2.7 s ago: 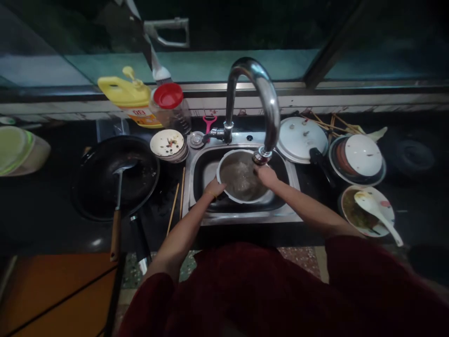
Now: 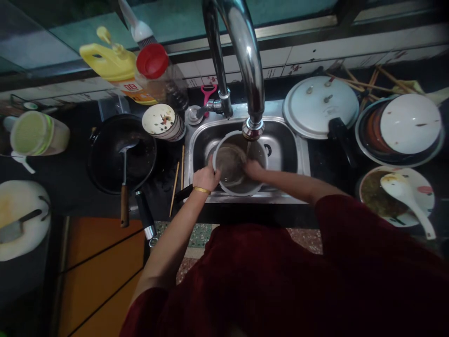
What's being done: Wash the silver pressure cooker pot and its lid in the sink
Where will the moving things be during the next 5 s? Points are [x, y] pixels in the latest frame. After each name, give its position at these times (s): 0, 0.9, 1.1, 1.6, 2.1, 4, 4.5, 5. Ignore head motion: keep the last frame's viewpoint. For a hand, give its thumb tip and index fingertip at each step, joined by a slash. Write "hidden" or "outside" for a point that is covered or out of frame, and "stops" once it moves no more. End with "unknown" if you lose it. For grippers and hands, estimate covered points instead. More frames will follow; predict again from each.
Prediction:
silver pressure cooker pot: [239, 164] [242, 158] [239, 159] [233, 162] [232, 159] [231, 160] [233, 159] [236, 162]
left hand: [218, 168]/[209, 153] [216, 165]/[217, 165] unknown
right hand: [242, 160]/[240, 159] [274, 144]/[271, 142] [278, 144]/[273, 142] [231, 138]/[229, 133] [229, 150]/[227, 136] [226, 165]/[223, 151] [223, 159]/[218, 146] unknown

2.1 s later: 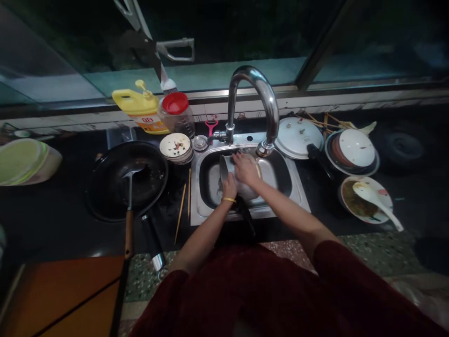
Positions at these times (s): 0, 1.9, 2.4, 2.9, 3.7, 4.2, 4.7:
steel wool scrubber: hidden hidden hidden hidden [150, 104] [151, 105] [200, 131]
left hand: [230, 173]/[237, 176] [228, 164]/[224, 161] [226, 168]/[234, 167] [224, 167]/[224, 167] [140, 100]/[147, 88] [140, 102]/[148, 92] [226, 160]/[227, 159]
right hand: [237, 169]/[234, 159] [236, 183]/[231, 171] [233, 177]/[227, 166] unknown

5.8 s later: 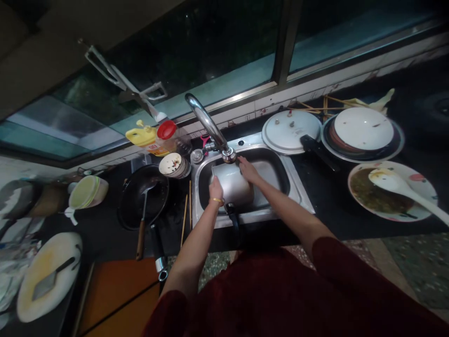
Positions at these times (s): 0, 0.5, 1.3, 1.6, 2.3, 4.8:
steel wool scrubber: [238, 161] [242, 179] [239, 168] hidden hidden hidden
left hand: [215, 176]/[220, 183] [222, 175]/[222, 181] [225, 174]/[222, 178] [223, 175]/[220, 179] [225, 171]/[220, 175] unknown
right hand: [241, 168]/[237, 162] [242, 177]/[240, 166] [238, 171]/[237, 162] [236, 165]/[233, 162] [236, 170]/[233, 165] [237, 174]/[234, 166]

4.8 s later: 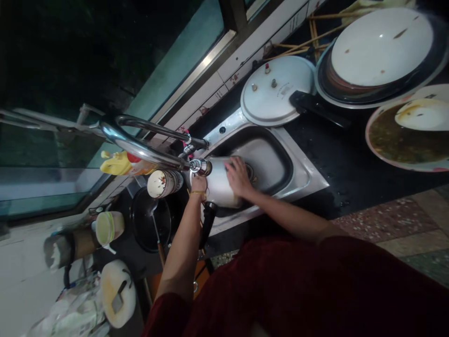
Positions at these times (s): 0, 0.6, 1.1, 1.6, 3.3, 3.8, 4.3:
silver pressure cooker pot: [222, 183] [230, 185] [231, 183] [234, 181] [239, 172] [239, 171] [237, 168]

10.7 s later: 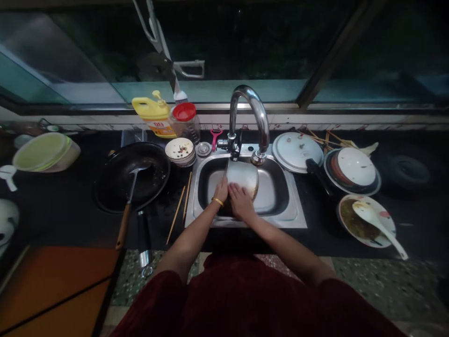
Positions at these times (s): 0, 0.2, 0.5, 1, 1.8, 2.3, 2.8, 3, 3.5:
right hand: [230, 199]/[226, 187] [236, 159]/[238, 156] [230, 191]/[229, 178] [232, 183]/[230, 174] [224, 178]/[224, 181] [226, 173]/[225, 175] [231, 168]/[230, 168] [247, 165]/[246, 162] unknown

